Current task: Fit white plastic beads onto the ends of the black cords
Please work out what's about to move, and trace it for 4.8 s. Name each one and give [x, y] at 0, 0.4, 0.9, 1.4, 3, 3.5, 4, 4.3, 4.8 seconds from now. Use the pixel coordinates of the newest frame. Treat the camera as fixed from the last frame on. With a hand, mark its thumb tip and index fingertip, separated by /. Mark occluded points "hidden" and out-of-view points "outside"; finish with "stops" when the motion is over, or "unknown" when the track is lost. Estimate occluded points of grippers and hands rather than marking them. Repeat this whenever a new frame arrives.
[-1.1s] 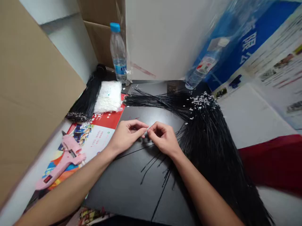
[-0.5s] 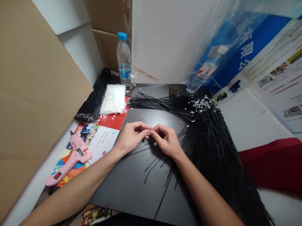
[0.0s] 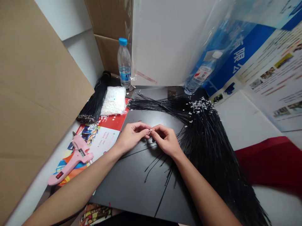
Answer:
thin black cord: [152, 131] [152, 130] [190, 106] [214, 105] hidden hidden hidden hidden hidden
thin black cord: hidden hidden hidden hidden [146, 77] [181, 43] [149, 90] [142, 100] [151, 71]
white plastic bead: [150, 131] [150, 130] [185, 105] hidden hidden hidden hidden hidden hidden
left hand: [150, 131]/[151, 130] [150, 131]/[151, 130] [127, 121]/[127, 118] [119, 116]/[121, 115] [137, 117]/[136, 119] [140, 118]/[137, 120] [141, 120]/[138, 122] [140, 119]/[136, 115] [140, 120]/[139, 116]
right hand: [150, 132]/[150, 135] [150, 132]/[150, 135] [185, 108]/[184, 110] [208, 89]/[211, 96] [146, 63]/[145, 69] outside [170, 6]/[159, 41] [144, 100]/[143, 101] [153, 65]/[150, 66]

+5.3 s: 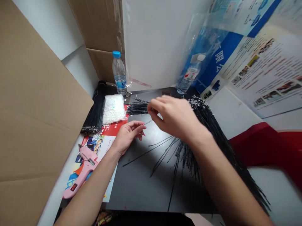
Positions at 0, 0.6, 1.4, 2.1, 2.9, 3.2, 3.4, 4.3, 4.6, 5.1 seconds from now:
thin black cord: [149, 112] [149, 129] [149, 129] [149, 129] [148, 130] stops
white plastic bead: [144, 126] [146, 126] [146, 127] [146, 127] [146, 130] [149, 129] [148, 130] stops
left hand: [147, 126]/[145, 125] [147, 127]/[146, 126] [148, 127]/[146, 127] [148, 128]/[145, 127] [148, 130]/[144, 128] [151, 129]/[148, 128] stops
right hand: [152, 113]/[151, 116] [149, 130]/[148, 132] [149, 130]/[147, 132] [150, 129]/[148, 131] [148, 131]/[147, 134] [151, 130]/[150, 133] [152, 131]/[150, 134] stops

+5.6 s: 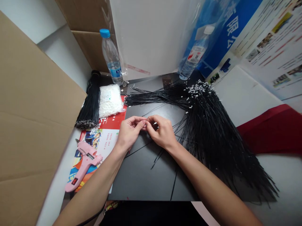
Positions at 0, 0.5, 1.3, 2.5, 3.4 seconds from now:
left hand: [150, 120]/[146, 120] [144, 116]/[143, 115] [107, 117]/[109, 116] [129, 113]/[127, 107] [129, 112]/[127, 109]
right hand: [148, 122]/[147, 125] [155, 121]/[153, 122] unknown

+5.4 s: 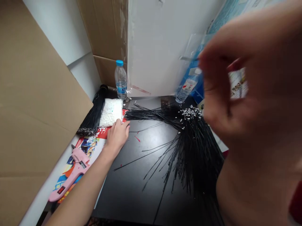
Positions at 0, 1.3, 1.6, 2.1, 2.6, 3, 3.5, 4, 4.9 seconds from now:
thin black cord: [191, 60] [143, 131] [143, 132] stops
left hand: [127, 126]/[127, 122] [143, 131]/[140, 131] [143, 131]/[142, 131] [143, 132]/[142, 132] stops

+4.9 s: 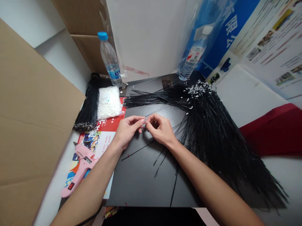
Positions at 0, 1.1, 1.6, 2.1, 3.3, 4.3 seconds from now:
left hand: [147, 121]/[145, 119] [146, 119]/[145, 121] [146, 120]/[146, 121] [144, 120]/[145, 119] [124, 113]/[125, 109] [126, 115]/[128, 116]
right hand: [146, 123]/[147, 125] [145, 121]/[146, 122] [147, 121]/[147, 123] [147, 119]/[147, 120] [175, 92]/[175, 94] [146, 100]/[143, 101]

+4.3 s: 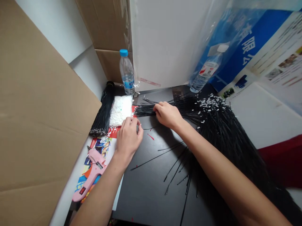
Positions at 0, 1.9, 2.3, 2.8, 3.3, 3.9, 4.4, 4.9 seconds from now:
thin black cord: hidden [141, 55] [156, 131] [158, 132] [159, 133] [159, 134] stops
white plastic bead: hidden [149, 127] [153, 130] [156, 132] [156, 133] [157, 133] [156, 134] [156, 136]
left hand: [138, 125]/[139, 126] [150, 127]/[150, 125] [156, 131]/[153, 128] [160, 133]/[155, 128] [160, 135]/[155, 131] [159, 135]/[157, 133] [158, 136]/[157, 136] [159, 137]/[157, 136]
right hand: [158, 111]/[154, 112] [162, 29]/[135, 12] [158, 132]/[156, 133] [159, 133]/[156, 134] [159, 134]/[158, 136] [158, 135]/[157, 137] stops

